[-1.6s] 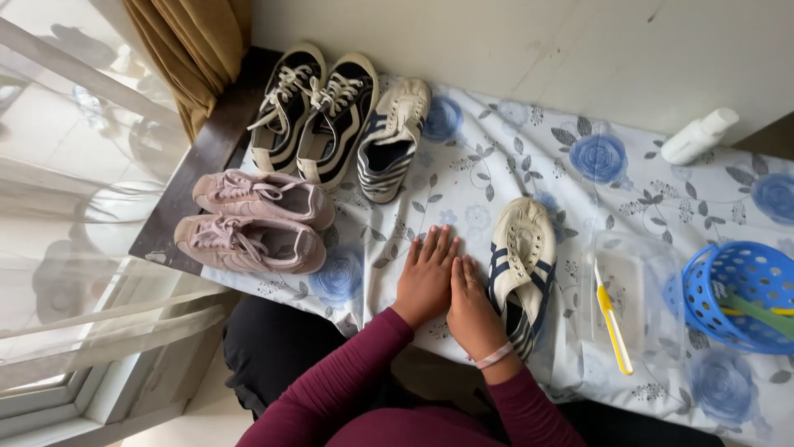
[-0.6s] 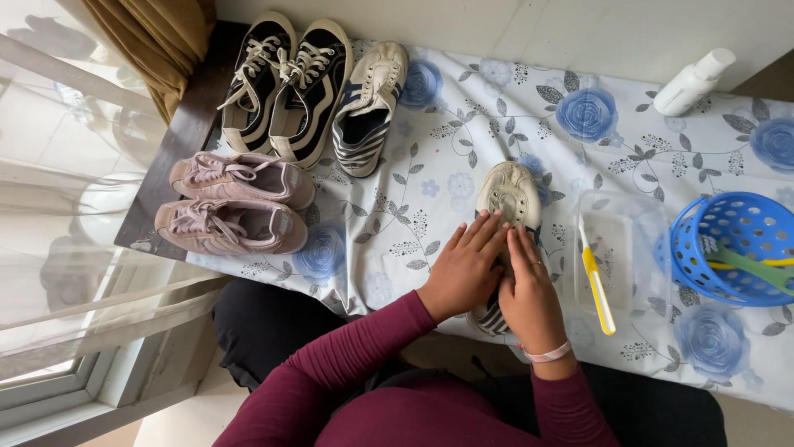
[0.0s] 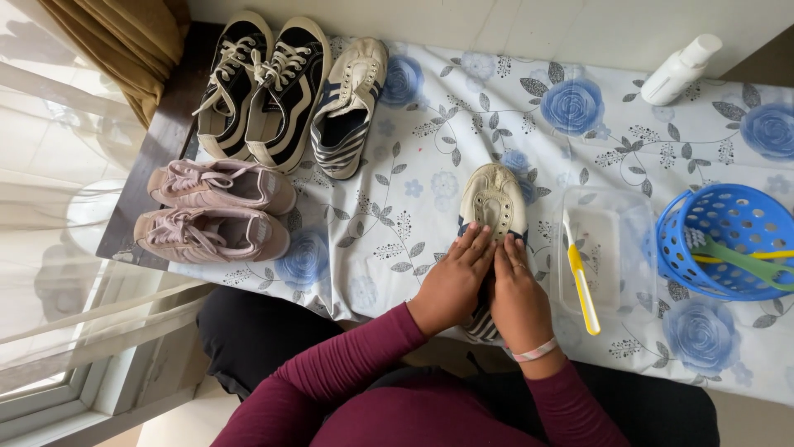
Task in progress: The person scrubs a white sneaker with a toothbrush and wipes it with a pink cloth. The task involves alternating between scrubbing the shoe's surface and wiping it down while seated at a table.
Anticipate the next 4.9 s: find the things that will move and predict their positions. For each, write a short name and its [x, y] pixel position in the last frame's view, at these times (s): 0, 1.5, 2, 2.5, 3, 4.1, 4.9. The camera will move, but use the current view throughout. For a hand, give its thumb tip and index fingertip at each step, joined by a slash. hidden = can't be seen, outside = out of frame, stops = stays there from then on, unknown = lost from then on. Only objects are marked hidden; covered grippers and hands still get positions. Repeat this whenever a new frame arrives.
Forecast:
yellow and white toothbrush: [578, 269] [589, 264] [583, 262] [584, 261] [585, 256] [576, 258] [602, 254]
left hand: [472, 278]/[495, 243] [566, 312]/[563, 252] [568, 314]/[564, 250] [568, 313]/[563, 251] [567, 314]/[563, 250] [566, 314]/[563, 250] [514, 281]/[506, 237]
right hand: [503, 280]/[498, 246] [597, 297]/[598, 266] [589, 303]/[591, 262] [588, 307]/[594, 263] [592, 307]/[595, 259] [577, 313]/[569, 262] [605, 307]/[602, 256]

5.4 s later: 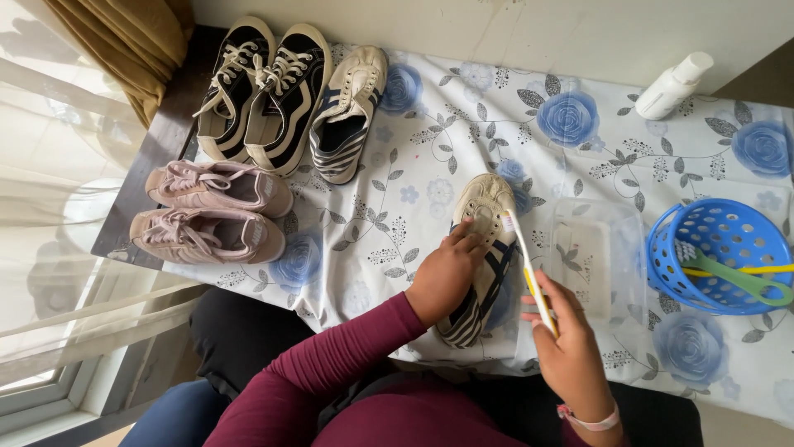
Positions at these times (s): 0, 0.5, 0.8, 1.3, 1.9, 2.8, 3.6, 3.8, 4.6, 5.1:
yellow and white toothbrush: [530, 273] [488, 270] [483, 262] [487, 261] [481, 262] [477, 271] [491, 264] [491, 262] [482, 275] [486, 276]
white sneaker with navy stripes: [479, 258] [437, 268] [434, 268] [439, 265] [440, 267] stops
left hand: [467, 261]/[486, 248] [427, 275]/[449, 259] [462, 299]/[454, 257] [465, 298]/[458, 260] [463, 297]/[457, 260] [453, 290]/[447, 259] [424, 274]/[442, 266] [446, 272]/[455, 254] [444, 299]/[442, 242] [438, 284]/[449, 266]
right hand: [537, 320]/[536, 271] [507, 317]/[488, 266] [504, 311]/[486, 265] [520, 315]/[488, 264] [516, 313]/[483, 266] [518, 320]/[480, 275] [530, 313]/[494, 265] [527, 312]/[494, 263] [524, 325]/[488, 278] [531, 324]/[491, 280]

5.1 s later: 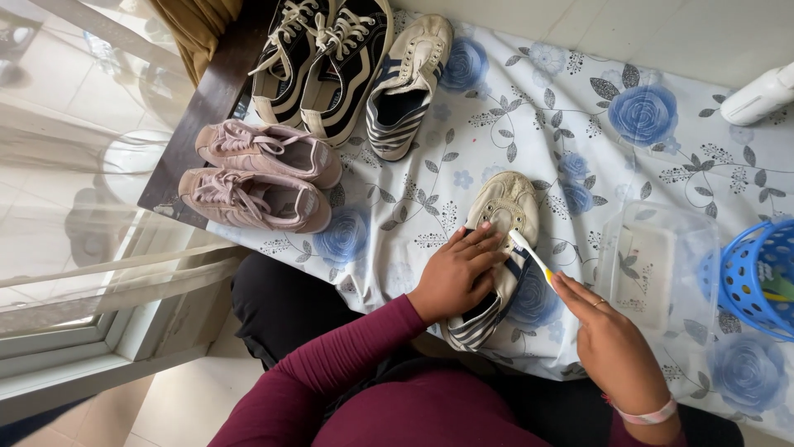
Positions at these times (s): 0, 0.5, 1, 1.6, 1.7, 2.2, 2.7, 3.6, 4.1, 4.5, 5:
yellow and white toothbrush: [547, 272] [554, 270] [549, 262] [544, 265] [550, 268] [546, 260] [547, 262] [544, 251] [667, 280] [676, 293] [655, 281]
left hand: [493, 274]/[507, 257] [500, 275]/[508, 254] [506, 275]/[511, 251] [506, 277]/[510, 250] [507, 277]/[511, 250] [507, 278]/[510, 250] [507, 278]/[510, 249] [508, 279]/[511, 249] [560, 299]/[554, 247] [600, 311]/[606, 306] [588, 314]/[597, 307]
right hand: [591, 327]/[552, 277] [602, 325]/[559, 272] [594, 314]/[554, 266] [592, 323]/[549, 270] [599, 328]/[555, 273] [586, 321]/[550, 267] [588, 320]/[551, 266] [581, 311]/[547, 257] [670, 338]/[676, 285] [686, 349]/[684, 297] [682, 343]/[660, 287]

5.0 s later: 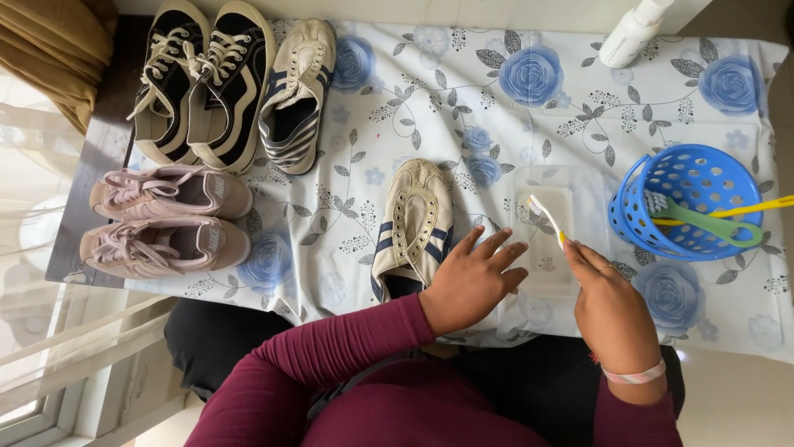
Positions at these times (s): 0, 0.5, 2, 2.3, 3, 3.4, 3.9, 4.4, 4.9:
yellow and white toothbrush: [562, 237] [553, 238] [552, 239] [471, 245] [443, 230] [428, 227] [435, 225] [421, 234] [428, 234]
left hand: [509, 284]/[516, 275] [520, 296]/[523, 254] [502, 290]/[500, 245] [430, 271]/[408, 221] [433, 279]/[402, 221] stops
right hand: [596, 290]/[567, 242] [591, 289]/[558, 244] [554, 284]/[564, 232] [477, 286]/[477, 238] [457, 271]/[446, 233] [445, 269]/[429, 233] [453, 263]/[435, 228] [442, 270]/[424, 239] [452, 268]/[431, 236]

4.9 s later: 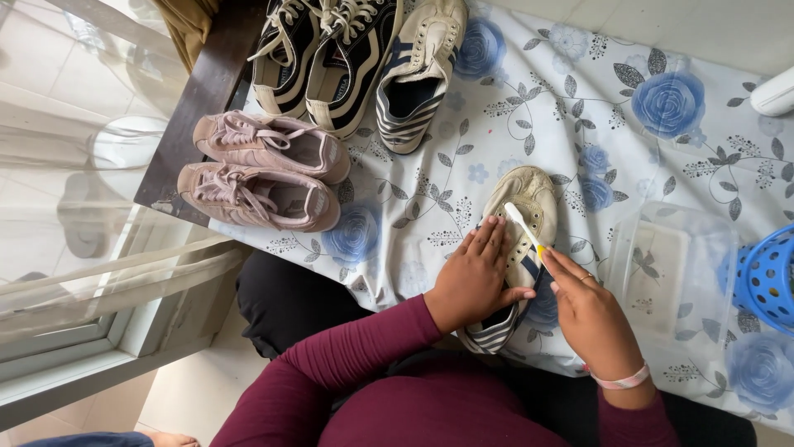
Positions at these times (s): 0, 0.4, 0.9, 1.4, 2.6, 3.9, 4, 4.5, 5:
yellow and white toothbrush: [540, 248] [540, 244] [536, 240] [538, 245] [552, 245] [563, 271] [564, 274] [569, 271] [569, 267]
right hand: [559, 289]/[544, 252] [562, 285]/[545, 247] [551, 276]/[536, 245] [555, 282]/[540, 251] [564, 286]/[554, 248] [587, 318]/[567, 276] [591, 320]/[570, 281] [598, 313]/[575, 276] [607, 311]/[576, 271]

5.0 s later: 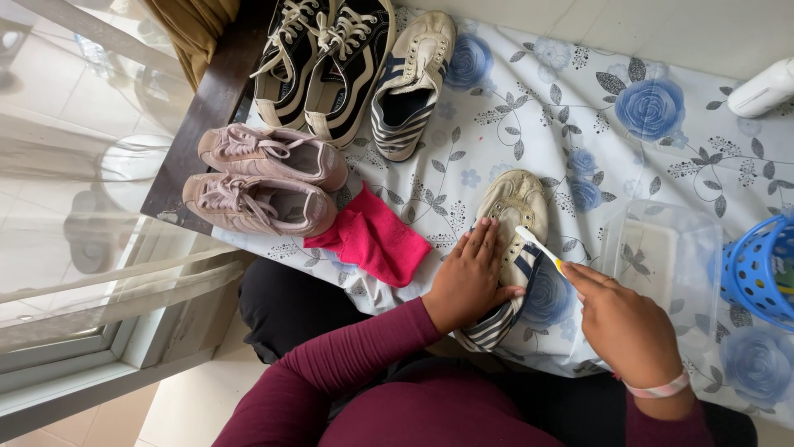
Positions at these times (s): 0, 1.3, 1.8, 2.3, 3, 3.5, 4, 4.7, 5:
yellow and white toothbrush: [558, 263] [554, 262] [558, 259] [551, 267] [526, 239] [519, 249] [518, 241] [516, 247] [528, 248]
left hand: [525, 293]/[500, 233] [522, 290]/[498, 230] [522, 291]/[505, 232] [523, 290]/[521, 244] stops
right hand: [596, 304]/[565, 267] [589, 301]/[561, 269] [590, 298]/[563, 265] [571, 309]/[554, 274] [538, 276]/[528, 247] [540, 287]/[522, 253] [534, 278]/[518, 244] [537, 286]/[517, 254] [547, 286]/[529, 256]

